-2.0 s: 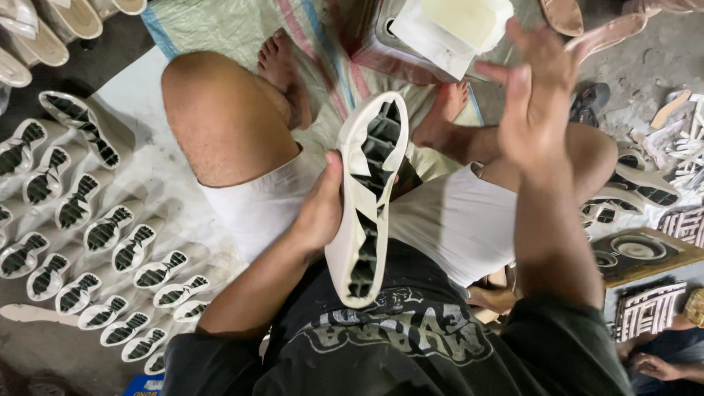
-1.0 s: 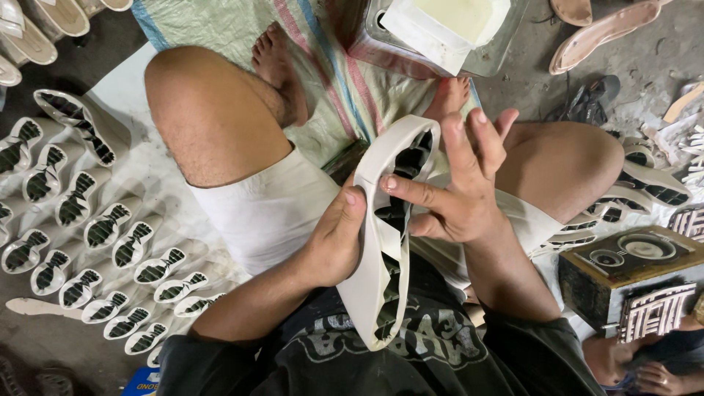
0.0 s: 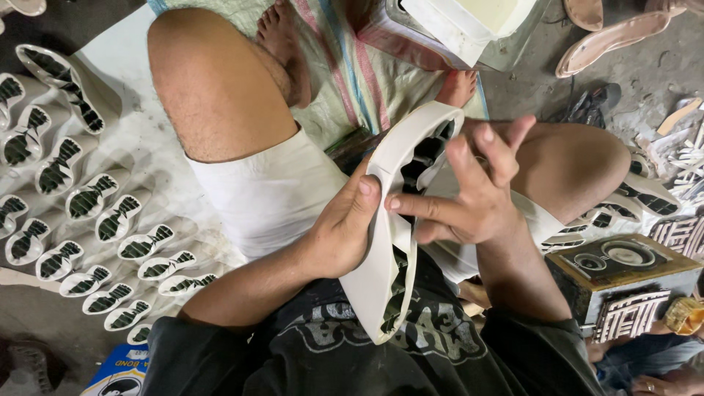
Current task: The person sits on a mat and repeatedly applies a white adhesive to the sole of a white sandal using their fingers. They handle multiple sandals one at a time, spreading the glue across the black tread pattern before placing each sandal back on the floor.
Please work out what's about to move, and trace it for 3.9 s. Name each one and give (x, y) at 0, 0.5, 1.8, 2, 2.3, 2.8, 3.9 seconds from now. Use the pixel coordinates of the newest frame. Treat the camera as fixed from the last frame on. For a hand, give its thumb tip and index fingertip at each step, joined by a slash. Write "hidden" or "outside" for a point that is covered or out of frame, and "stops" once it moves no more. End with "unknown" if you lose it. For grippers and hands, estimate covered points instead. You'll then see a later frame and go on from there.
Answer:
white wedge sandal sole with black tread: (394, 220) (354, 158) (393, 197) (393, 193) (385, 184) (363, 132) (387, 145)
left hand: (364, 185)/(396, 150) (325, 150)/(367, 152) (363, 197)/(387, 156) (364, 195)/(384, 152) (355, 192)/(369, 144) (332, 147)/(353, 122) (362, 192)/(358, 134)
right hand: (418, 245)/(391, 186) (472, 11)/(468, 14) (433, 238)/(391, 172) (438, 258)/(387, 194) (434, 284)/(378, 226) (485, 13)/(483, 26) (443, 249)/(386, 185)

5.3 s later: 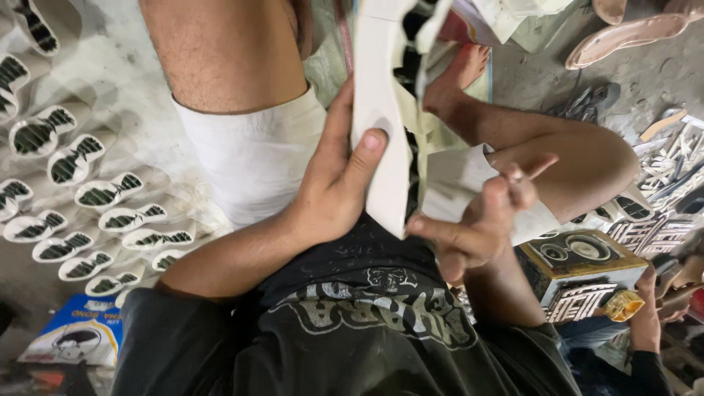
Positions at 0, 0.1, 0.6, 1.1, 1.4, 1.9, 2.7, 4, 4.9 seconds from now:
white wedge sandal sole with black tread: (391, 99) (376, 95) (360, 72) (407, 89) (412, 99) (425, 120) (375, 66) (395, 160) (400, 179)
left hand: (375, 138)/(358, 82) (362, 131)/(348, 88) (325, 101)/(343, 65) (384, 131)/(378, 71) (388, 136)/(388, 81) (386, 135)/(410, 101) (374, 133)/(342, 40) (341, 127)/(389, 90) (352, 109)/(412, 99)
right hand: (458, 281)/(414, 211) (495, 190)/(462, 126) (548, 20)/(529, 24) (465, 227)/(413, 152) (450, 264)/(405, 174) (449, 284)/(395, 218) (628, 60)/(571, 20) (445, 215)/(414, 117) (448, 218)/(422, 117)

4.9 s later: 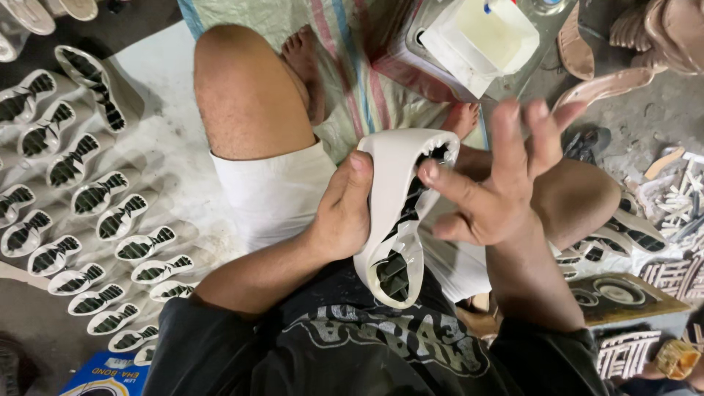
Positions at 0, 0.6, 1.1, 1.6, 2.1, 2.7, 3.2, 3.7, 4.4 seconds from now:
white wedge sandal sole with black tread: (396, 211) (377, 186) (387, 189) (404, 195) (403, 188) (401, 178) (388, 158) (408, 154) (423, 154)
left hand: (356, 156)/(404, 151) (356, 159)/(388, 163) (365, 163)/(371, 131) (381, 172)/(382, 129) (386, 175)/(370, 125) (383, 171)/(366, 121) (346, 151)/(385, 150) (365, 160)/(377, 125) (375, 168)/(389, 129)
right hand: (435, 240)/(409, 161) (515, 50)/(503, 48) (501, 139)/(465, 129) (432, 247)/(397, 189) (423, 261)/(399, 198) (432, 284)/(399, 225) (513, 68)/(505, 73) (445, 227)/(404, 186) (420, 271)/(388, 209)

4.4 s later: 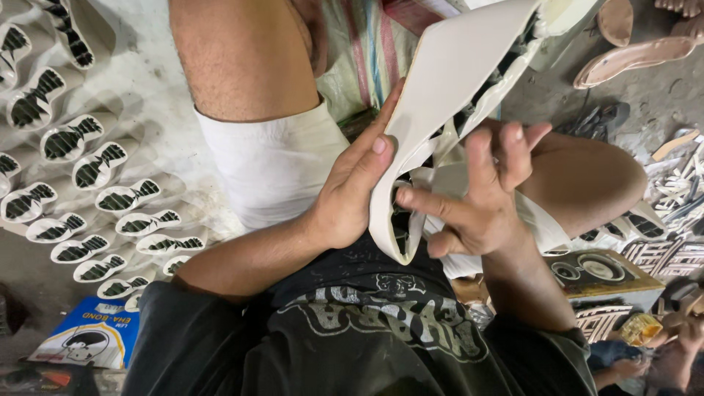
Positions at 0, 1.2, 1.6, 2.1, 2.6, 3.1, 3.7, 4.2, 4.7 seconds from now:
white wedge sandal sole with black tread: (442, 123) (433, 126) (435, 129) (431, 123) (398, 106) (414, 91) (476, 164) (400, 58) (419, 60)
left hand: (384, 140)/(401, 88) (381, 123)/(411, 96) (384, 126)/(407, 94) (375, 117)/(408, 94) (340, 102)/(408, 104) (367, 126)/(432, 70) (386, 240)/(420, 153) (391, 144)/(365, 56) (406, 146)/(377, 66)
right hand: (428, 258)/(394, 185) (433, 292)/(391, 222) (431, 290)/(394, 221) (450, 293)/(409, 241) (542, 233)/(588, 169) (404, 249)/(566, 165) (573, 199)/(601, 68) outside (567, 62)/(538, 32)

